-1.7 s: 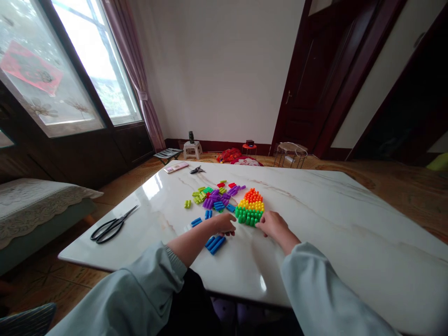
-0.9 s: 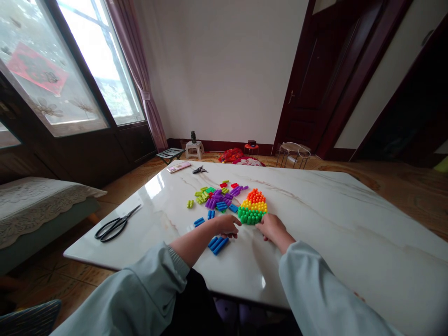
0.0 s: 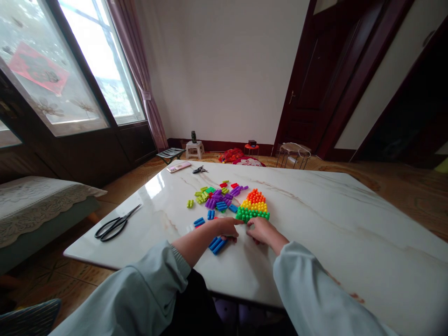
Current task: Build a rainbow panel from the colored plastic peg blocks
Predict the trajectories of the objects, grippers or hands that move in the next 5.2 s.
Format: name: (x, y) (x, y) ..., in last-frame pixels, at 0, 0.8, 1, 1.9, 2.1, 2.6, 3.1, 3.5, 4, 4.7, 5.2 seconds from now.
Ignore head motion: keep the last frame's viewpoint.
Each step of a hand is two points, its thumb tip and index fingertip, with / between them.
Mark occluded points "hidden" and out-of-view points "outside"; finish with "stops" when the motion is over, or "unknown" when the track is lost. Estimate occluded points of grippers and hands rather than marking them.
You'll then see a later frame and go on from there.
green peg block: hidden (238, 221) (239, 220) (263, 225) (263, 224) (259, 219) hidden hidden hidden hidden hidden
left hand: (237, 239)/(243, 224) (246, 202)/(250, 217) (248, 204)/(251, 218) (247, 235)/(245, 237) (241, 229)/(237, 233) (239, 223)/(238, 215) (240, 223)/(239, 215) (241, 223)/(241, 215) (224, 206)/(228, 203) (207, 194)/(212, 188) (209, 195)/(214, 190)
right hand: (249, 234)/(245, 227) (240, 228)/(240, 224) (241, 226)/(243, 220) (270, 234)/(268, 231) (267, 234)/(268, 230) (259, 225)/(261, 224) (265, 226)/(262, 223) (264, 217)/(261, 217) (253, 228)/(251, 227) (244, 231)/(242, 226) (241, 233)/(239, 226)

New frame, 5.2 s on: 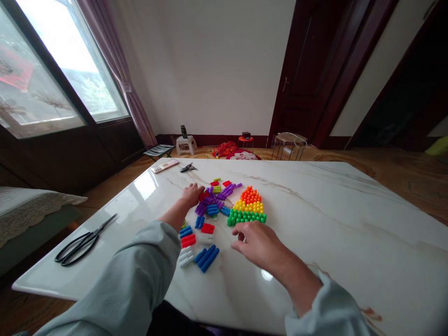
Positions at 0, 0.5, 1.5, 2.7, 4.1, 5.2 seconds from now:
left hand: (199, 196)/(204, 190) (203, 198)/(202, 195) (207, 218)/(219, 213) (206, 214)/(211, 208) (206, 211)/(211, 203) (226, 229)/(225, 222)
right hand: (234, 244)/(231, 235) (235, 230)/(235, 220) (241, 219)/(245, 222) (261, 220)/(260, 214) (266, 222)/(265, 218) (256, 219)/(254, 220)

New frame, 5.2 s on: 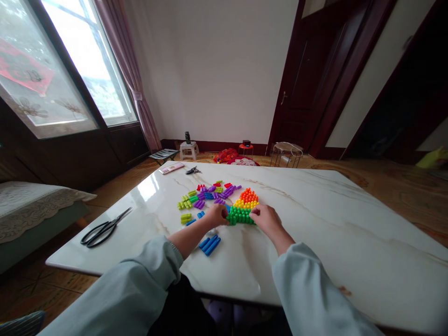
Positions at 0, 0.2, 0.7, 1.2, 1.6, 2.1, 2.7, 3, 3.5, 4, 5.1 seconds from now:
green peg block: (194, 199) (194, 199) hidden hidden hidden (238, 202) (245, 202) (247, 223) hidden hidden hidden
left hand: (227, 224)/(226, 218) (229, 223)/(226, 217) (213, 202)/(211, 199) (197, 208)/(201, 206) (197, 211)/(200, 208) (237, 206)/(236, 201) (246, 208)/(245, 203) (231, 209)/(232, 206) (232, 235)/(234, 232) (234, 236)/(237, 227) (231, 222)/(229, 209)
right hand: (253, 215)/(252, 216) (252, 215)/(251, 216) (251, 216)/(249, 216) (249, 216)/(248, 217) (248, 216)/(247, 218) (244, 209)/(244, 202) (247, 205)/(246, 200) (252, 222)/(249, 219) (250, 224)/(248, 224) (244, 236)/(242, 230) (260, 229)/(262, 216)

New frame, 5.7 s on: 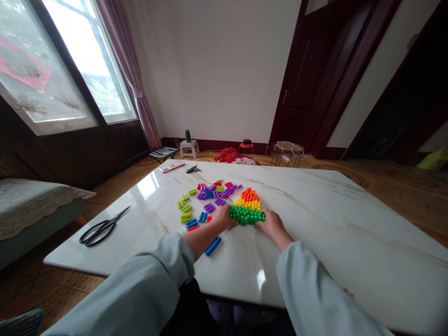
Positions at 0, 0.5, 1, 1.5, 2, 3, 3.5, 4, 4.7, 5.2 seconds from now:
bunch of blue peg blocks: (212, 245) (212, 245) (212, 245) (212, 245) (212, 245) (211, 248) (226, 219) (225, 216) (221, 210) (229, 209)
left hand: (237, 224)/(231, 212) (246, 228)/(233, 202) (244, 221)/(234, 202) (244, 219)/(233, 199) (208, 202)/(208, 199) (213, 257)/(213, 242) (232, 224)/(231, 222) (233, 214)/(227, 216) (226, 203)/(223, 202) (234, 209)/(232, 204)
right hand: (258, 223)/(260, 215) (251, 228)/(262, 211) (250, 221)/(258, 210) (251, 221)/(258, 209) (266, 221)/(268, 207) (250, 213)/(250, 205) (238, 212)/(239, 208) (259, 202)/(260, 206) (232, 206)/(232, 203) (233, 208)/(233, 206)

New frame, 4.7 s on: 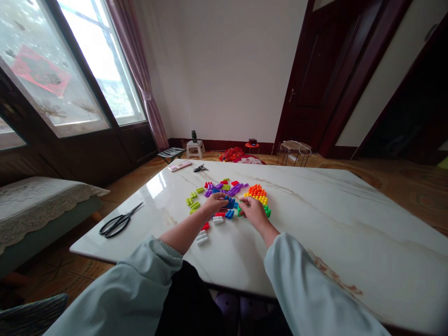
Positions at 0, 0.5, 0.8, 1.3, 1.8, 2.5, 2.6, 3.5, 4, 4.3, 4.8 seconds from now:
bunch of blue peg blocks: (229, 205) (237, 205) (252, 223) (244, 218) (240, 216) stops
blue peg block: (233, 205) (233, 205) (233, 205) (233, 205) (233, 205) (233, 205) (233, 205) (229, 205) (228, 206) (227, 206) (258, 247)
left hand: (233, 200)/(230, 199) (241, 206)/(238, 202) (232, 224)/(236, 220) (232, 221)/(234, 218) (234, 224)/(238, 219) (231, 216)/(235, 214) (225, 209)/(230, 206) (227, 216)/(232, 206) (224, 214)/(230, 208) (222, 206)/(226, 204) (228, 208)/(233, 206)
right hand: (239, 203)/(238, 200) (240, 205)/(240, 203) (256, 223)/(254, 220) (250, 218)/(248, 214) (243, 217)/(243, 218) (244, 212)/(245, 213) (246, 210)/(246, 211) (246, 208)/(245, 209) (245, 210)/(244, 211) (244, 211)/(243, 212) (247, 216)/(248, 216)

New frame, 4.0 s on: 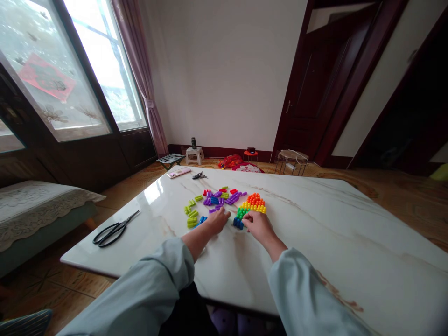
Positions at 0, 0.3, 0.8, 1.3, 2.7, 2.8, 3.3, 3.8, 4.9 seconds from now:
blue peg block: (226, 215) (225, 216) (257, 259) (269, 278) (249, 226) hidden hidden hidden hidden
left hand: (222, 223)/(228, 218) (220, 215)/(224, 213) (227, 217)/(231, 215) (232, 227)/(237, 225) (233, 224)/(233, 226) (236, 220)/(236, 223) (233, 224)/(237, 213) (244, 229)/(244, 210) (224, 206)/(224, 211)
right hand: (243, 220)/(242, 221) (242, 221)/(241, 222) (245, 227)/(247, 226) (260, 275)/(256, 268) (251, 229)/(250, 228) (251, 227)/(251, 224) (250, 226)/(251, 226) (242, 220)/(240, 213) (258, 227)/(256, 224)

